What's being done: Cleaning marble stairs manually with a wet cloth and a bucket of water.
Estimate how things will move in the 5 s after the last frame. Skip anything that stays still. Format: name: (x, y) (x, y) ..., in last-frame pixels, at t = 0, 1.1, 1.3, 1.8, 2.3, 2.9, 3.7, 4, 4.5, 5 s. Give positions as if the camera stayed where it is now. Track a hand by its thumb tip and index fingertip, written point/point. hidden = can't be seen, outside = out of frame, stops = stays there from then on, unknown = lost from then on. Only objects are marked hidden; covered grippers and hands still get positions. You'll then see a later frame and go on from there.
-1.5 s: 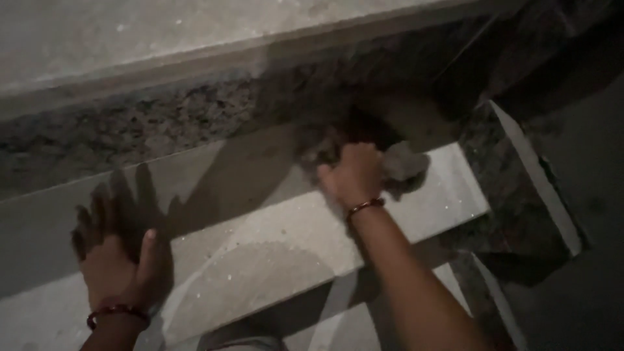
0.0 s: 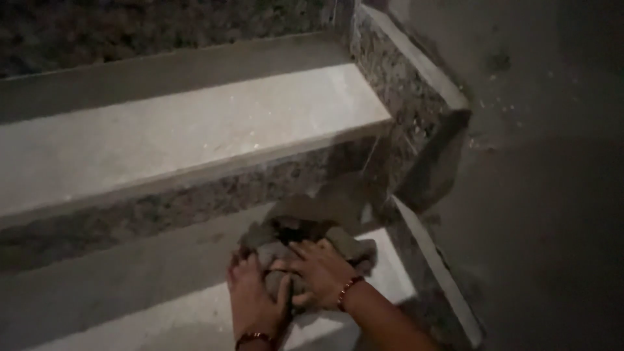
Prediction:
grey wet cleaning cloth: (302, 258) (362, 221) (373, 246) (364, 233) (354, 195) (149, 243) (318, 187) (331, 239) (353, 219) (361, 245)
left hand: (287, 274)/(258, 257) (296, 259)/(262, 234) (297, 256)/(263, 231) (294, 258)/(261, 238) (289, 264)/(257, 236) (293, 273)/(260, 252) (298, 266)/(262, 244) (301, 275)/(267, 249) (304, 282)/(268, 261) (299, 277)/(268, 256)
right hand: (285, 294)/(278, 258) (333, 207)/(348, 200) (355, 260)/(377, 229) (330, 232)/(350, 204) (336, 176)/(362, 167) (153, 261)/(146, 221) (326, 179)/(356, 156) (362, 228)/(361, 212) (376, 215)/(368, 180) (395, 268)/(400, 258)

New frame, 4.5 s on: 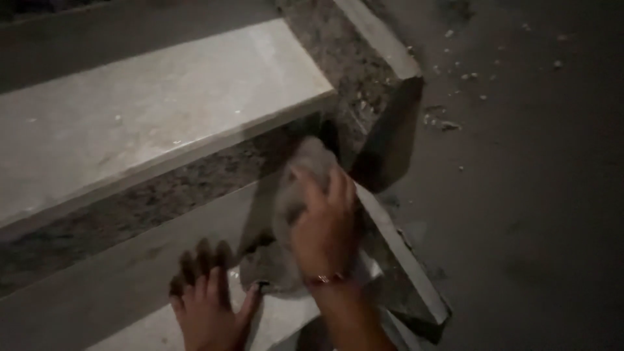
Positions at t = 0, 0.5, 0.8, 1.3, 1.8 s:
grey wet cleaning cloth: (291, 219) (313, 238) (322, 290) (285, 254) (188, 283)
left hand: (255, 288)/(213, 271) (250, 282)/(213, 264) (250, 284)/(210, 268) (244, 269)/(203, 251) (176, 274)/(137, 258)
right hand: (318, 211)/(304, 171) (352, 259)/(357, 246) (390, 311)/(372, 279) (259, 227)/(296, 199) (208, 320)/(197, 284)

